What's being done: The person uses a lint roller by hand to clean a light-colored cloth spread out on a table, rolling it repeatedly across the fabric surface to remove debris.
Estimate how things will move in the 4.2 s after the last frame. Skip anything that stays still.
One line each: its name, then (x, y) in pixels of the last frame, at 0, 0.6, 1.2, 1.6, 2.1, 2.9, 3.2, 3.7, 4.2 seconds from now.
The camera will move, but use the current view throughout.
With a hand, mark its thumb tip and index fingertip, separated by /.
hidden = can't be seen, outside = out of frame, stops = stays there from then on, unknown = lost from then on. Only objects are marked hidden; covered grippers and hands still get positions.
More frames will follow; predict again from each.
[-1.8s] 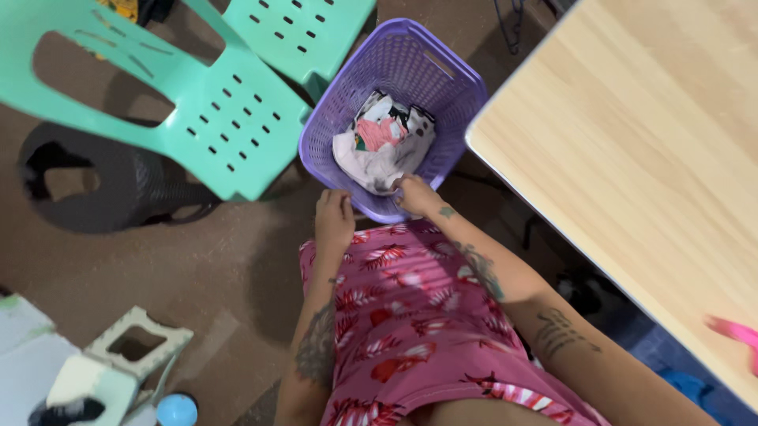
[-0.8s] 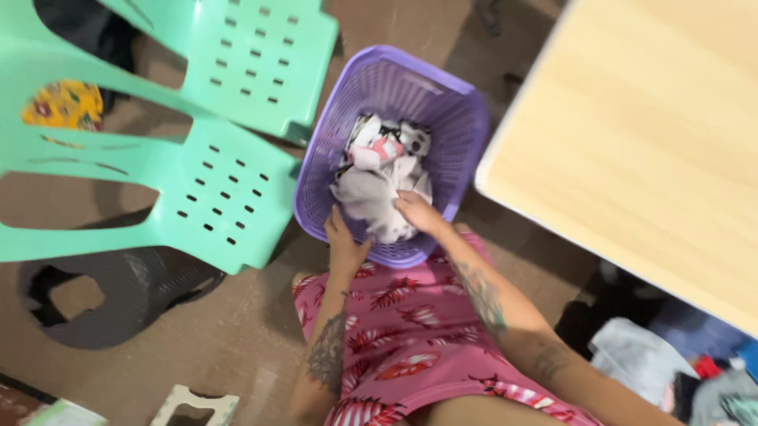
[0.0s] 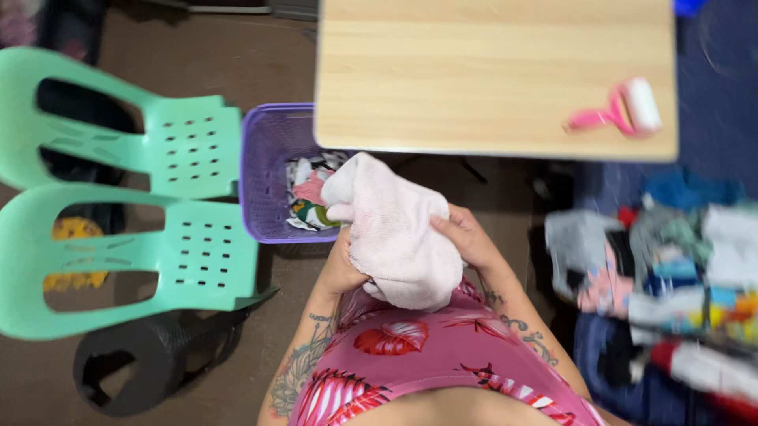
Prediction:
pale pink towel: (397, 233) (575, 265) (623, 302) (564, 272) (644, 291) (625, 301) (565, 290) (589, 300) (592, 281)
left hand: (390, 264)/(390, 231) (502, 311)/(514, 256) (543, 275)/(548, 262) (558, 279)/(553, 283) (634, 296)/(621, 266) (653, 324)/(643, 285) (589, 279)/(575, 274) (570, 310)/(563, 294) (598, 319)/(585, 305)
right hand: (432, 219)/(416, 212) (618, 255)/(601, 223) (669, 325)/(661, 255) (618, 268)/(613, 257) (615, 263)/(608, 269) (593, 290)/(590, 287) (557, 303)/(549, 286) (580, 319)/(576, 295) (583, 300)/(573, 293)

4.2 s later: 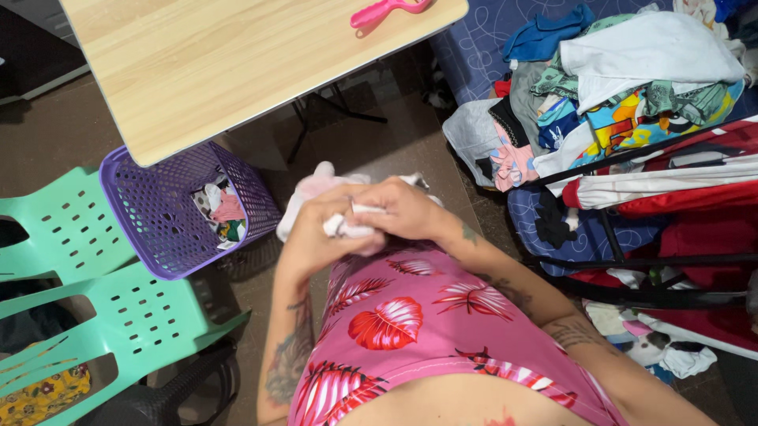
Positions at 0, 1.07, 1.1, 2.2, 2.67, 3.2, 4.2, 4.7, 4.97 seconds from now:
pale pink towel: (332, 204) (353, 219) (353, 219) (432, 249) (433, 253) (414, 251) (381, 197) (415, 186) (425, 185)
left hand: (363, 233)/(349, 226) (325, 224)/(320, 221) (323, 224)/(318, 221) (357, 206)/(367, 211) (364, 197)/(363, 195) (357, 185)/(347, 188) (381, 230)/(375, 217) (356, 226)/(351, 220) (364, 237)/(355, 228)
right hand: (365, 220)/(360, 217) (444, 192)/(427, 179) (450, 185)/(432, 175) (378, 183)/(370, 188) (384, 195)/(380, 197) (366, 206)/(359, 179) (402, 182)/(399, 174) (481, 129)/(490, 123) (534, 115)/(548, 106)

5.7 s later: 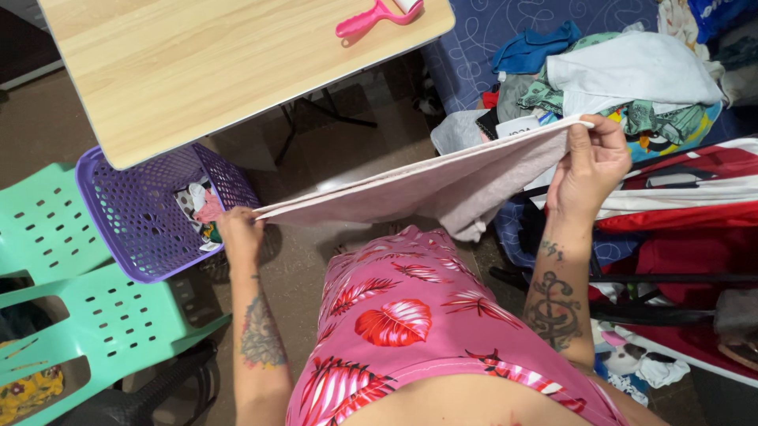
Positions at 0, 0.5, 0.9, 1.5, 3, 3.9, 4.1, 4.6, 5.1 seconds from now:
pale pink towel: (432, 187) (372, 189) (368, 222) (328, 218) outside outside outside outside outside
left hand: (262, 217)/(257, 215) (184, 223)/(175, 214) (236, 271)/(233, 260) (295, 121)/(314, 126) (175, 120)/(159, 92) (229, 69)/(228, 76) (253, 8)/(239, 6) (277, 62)/(270, 61) (280, 56)/(265, 58)
right hand: (573, 124)/(585, 120) (546, 125)/(543, 127) (492, 199)/(489, 175) (461, 163)/(428, 155) (295, 9)/outside (298, 4)/(295, 4) outside outside outside

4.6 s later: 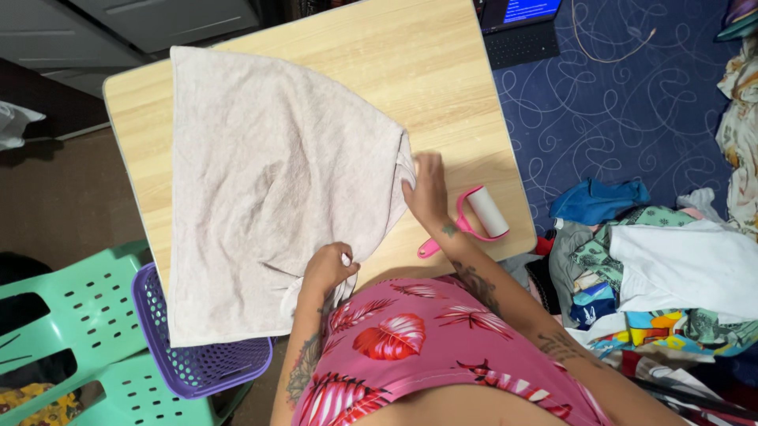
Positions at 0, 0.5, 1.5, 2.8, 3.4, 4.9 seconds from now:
pale pink towel: (278, 189) (283, 189) (322, 170) (320, 174) (351, 186) (338, 189)
pink lint roller: (467, 220) (467, 220) (467, 220) (499, 254) (502, 246) (598, 285)
left hand: (356, 266)/(348, 260) (362, 267)/(344, 261) (448, 264)/(456, 247) (446, 246)/(454, 261) (446, 255)/(442, 232) (250, 312)/(235, 310)
right hand: (406, 180)/(413, 161) (446, 163)/(445, 153) (458, 122)/(471, 90) (500, 276)/(505, 269) (512, 243)/(503, 242) (591, 271)/(590, 265)

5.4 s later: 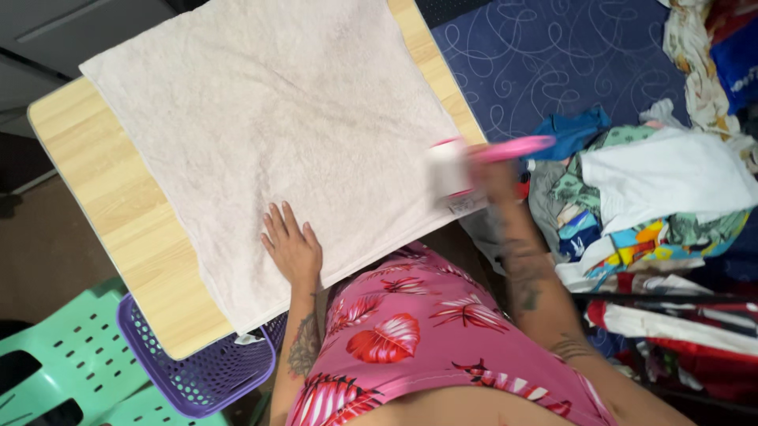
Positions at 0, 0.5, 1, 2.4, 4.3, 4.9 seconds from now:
pale pink towel: (284, 148) (284, 148) (290, 148) (317, 164) (264, 176) (270, 165)
pink lint roller: (476, 162) (379, 161) (437, 137) (241, 308) (400, 174) (410, 150)
left hand: (307, 225)/(283, 203) (312, 224)/(290, 202) (272, 250)/(235, 250) (245, 342)/(245, 334) (192, 305)/(182, 304) (266, 232)/(238, 214)
right hand: (477, 152)/(467, 155) (371, 170)/(363, 159) (443, 135)/(444, 129) (249, 307)/(239, 304) (399, 170)/(398, 166) (410, 148)/(406, 148)

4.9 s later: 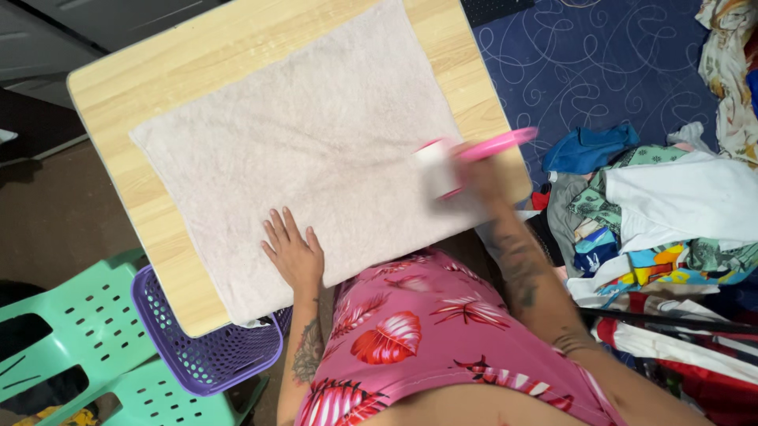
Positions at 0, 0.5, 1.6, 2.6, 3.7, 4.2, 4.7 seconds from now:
pale pink towel: (314, 160) (314, 160) (349, 166) (349, 182) (340, 193) (330, 200) (336, 194)
pink lint roller: (464, 160) (406, 155) (358, 227) (298, 171) (428, 220) (343, 233) (394, 210)
left hand: (310, 228)/(284, 207) (314, 231)/(290, 207) (261, 280)/(232, 266) (252, 305)/(243, 312) (234, 304)/(239, 304) (279, 258)/(261, 236) (318, 220)/(300, 197)
right hand: (460, 156)/(456, 156) (402, 155)/(395, 151) (371, 232)/(360, 232) (285, 186)/(284, 183) (435, 215)/(437, 210) (339, 244)/(334, 229) (397, 217)/(389, 213)

